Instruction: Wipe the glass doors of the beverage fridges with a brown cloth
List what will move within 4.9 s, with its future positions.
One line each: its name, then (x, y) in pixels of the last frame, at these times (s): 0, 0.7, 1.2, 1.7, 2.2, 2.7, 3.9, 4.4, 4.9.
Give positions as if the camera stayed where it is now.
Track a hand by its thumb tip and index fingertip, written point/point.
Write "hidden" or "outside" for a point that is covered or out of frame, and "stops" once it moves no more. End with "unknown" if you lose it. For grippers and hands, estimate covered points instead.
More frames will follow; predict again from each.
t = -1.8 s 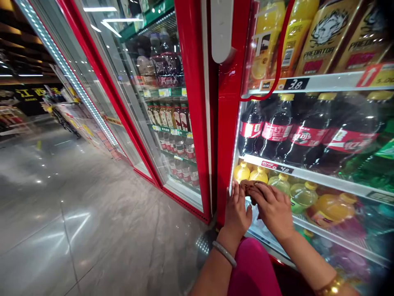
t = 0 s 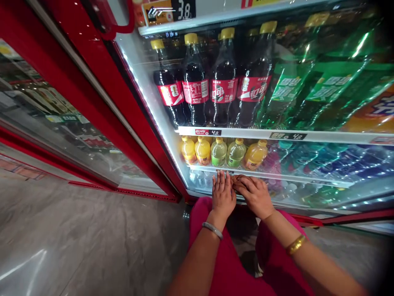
brown cloth: (239, 182) (271, 173) (309, 175) (341, 178) (362, 179) (390, 169) outside outside outside
left hand: (230, 190)/(227, 173) (253, 192)/(256, 175) (289, 197)/(296, 176) (316, 202)/(329, 178) (334, 201)/(355, 176) (346, 196)/(372, 167) outside outside (370, 157)/outside
right hand: (243, 188)/(236, 186) (280, 183)/(274, 179) (312, 184)/(309, 181) (347, 185)/(342, 179) (366, 184)/(361, 176) (386, 177)/(385, 166) outside outside outside

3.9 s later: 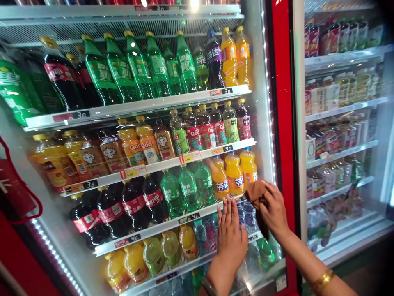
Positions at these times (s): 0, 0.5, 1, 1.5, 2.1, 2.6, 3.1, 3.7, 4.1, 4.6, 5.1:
brown cloth: (256, 194) (250, 187) (235, 186) (216, 194) (204, 214) (187, 217) (190, 231) (175, 219) (157, 220) (166, 225) (166, 222)
left hand: (237, 226)/(233, 201) (230, 222)/(225, 198) (209, 233)/(206, 210) (204, 232)/(199, 208) (195, 216)/(205, 199) (184, 220)/(178, 204) (185, 232)/(187, 219) (173, 224)/(170, 213) (156, 223)/(151, 213) (164, 225)/(167, 213) (163, 223)/(164, 213)
right hand: (259, 197)/(254, 187) (250, 192)/(245, 183) (237, 195)/(233, 185) (222, 202)/(218, 194) (210, 208)/(203, 197) (189, 199)/(181, 188) (191, 199)/(182, 189) (190, 200)/(183, 188) (184, 200)/(182, 185) (181, 206)/(178, 191) (180, 207)/(178, 193)

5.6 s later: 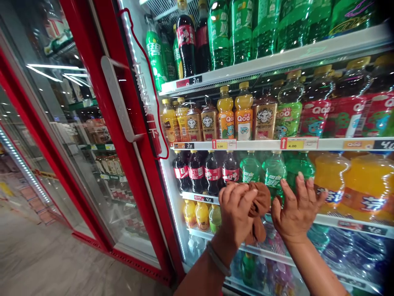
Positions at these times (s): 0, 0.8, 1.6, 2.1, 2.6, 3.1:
brown cloth: (259, 204) (255, 212) (216, 190) (206, 195) (204, 200) (222, 194)
left hand: (252, 202)/(257, 194) (242, 209)/(250, 201) (221, 191)/(216, 181) (209, 197)/(202, 186) (202, 199)/(196, 187) (214, 190)/(216, 180)

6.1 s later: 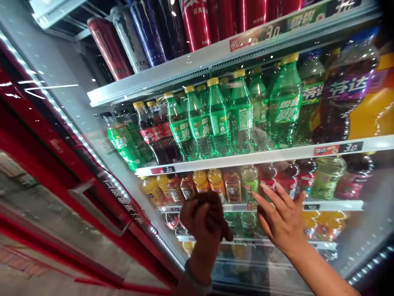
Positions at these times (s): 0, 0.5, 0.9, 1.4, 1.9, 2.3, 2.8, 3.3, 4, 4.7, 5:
brown cloth: (216, 217) (222, 208) (237, 195) (300, 193) (363, 194) outside outside outside outside hidden hidden
right hand: (257, 208)/(255, 197) (273, 200)/(275, 189) (295, 200)/(301, 185) (342, 199)/(353, 182) outside outside outside outside unknown

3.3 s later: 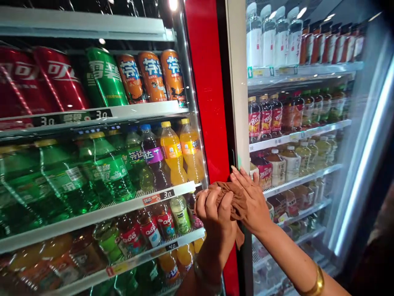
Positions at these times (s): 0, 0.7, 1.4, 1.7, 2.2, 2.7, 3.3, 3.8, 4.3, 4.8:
brown cloth: (233, 201) (256, 171) (271, 150) (298, 93) (297, 96) (287, 87) outside outside (322, 37) (346, 30)
left hand: (225, 205)/(232, 198) (259, 178)/(263, 170) (259, 155)/(269, 140) (290, 113)/(294, 75) (347, 65)/(292, 58) (331, 58)/(286, 49) (313, 8)/outside (319, 7)/outside (358, 10)/outside (388, 12)/outside
right hand: (234, 198)/(233, 178) (262, 194)/(274, 179) (266, 170)/(280, 162) (289, 107)/(313, 71) (275, 93)/(274, 71) (267, 107)/(260, 95) (282, 13)/(268, 1) (302, 25)/(302, 3) (320, 41)/(319, 26) (341, 40)/(336, 29)

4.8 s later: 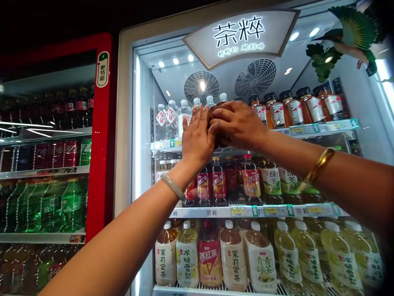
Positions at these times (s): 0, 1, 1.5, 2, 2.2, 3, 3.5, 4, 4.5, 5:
brown cloth: (219, 123) (252, 107) (252, 110) (252, 110) (258, 122) (264, 117) (281, 106) (301, 111) (317, 103) (343, 103)
left hand: (219, 120)/(212, 104) (241, 100)/(235, 89) (245, 105)/(237, 90) (243, 107)/(238, 90) (244, 108)/(236, 93) (251, 113)/(244, 93) (275, 104)/(265, 84) (291, 109)/(288, 85) (303, 115)/(303, 91) (344, 114)/(336, 91)
right hand: (213, 131)/(209, 123) (250, 108)/(251, 97) (256, 107)/(249, 106) (256, 106)/(254, 103) (260, 114)/(258, 111) (274, 111)/(268, 107) (284, 102)/(279, 98) (303, 103)/(303, 99) (318, 97)/(317, 91) (347, 97)/(343, 93)

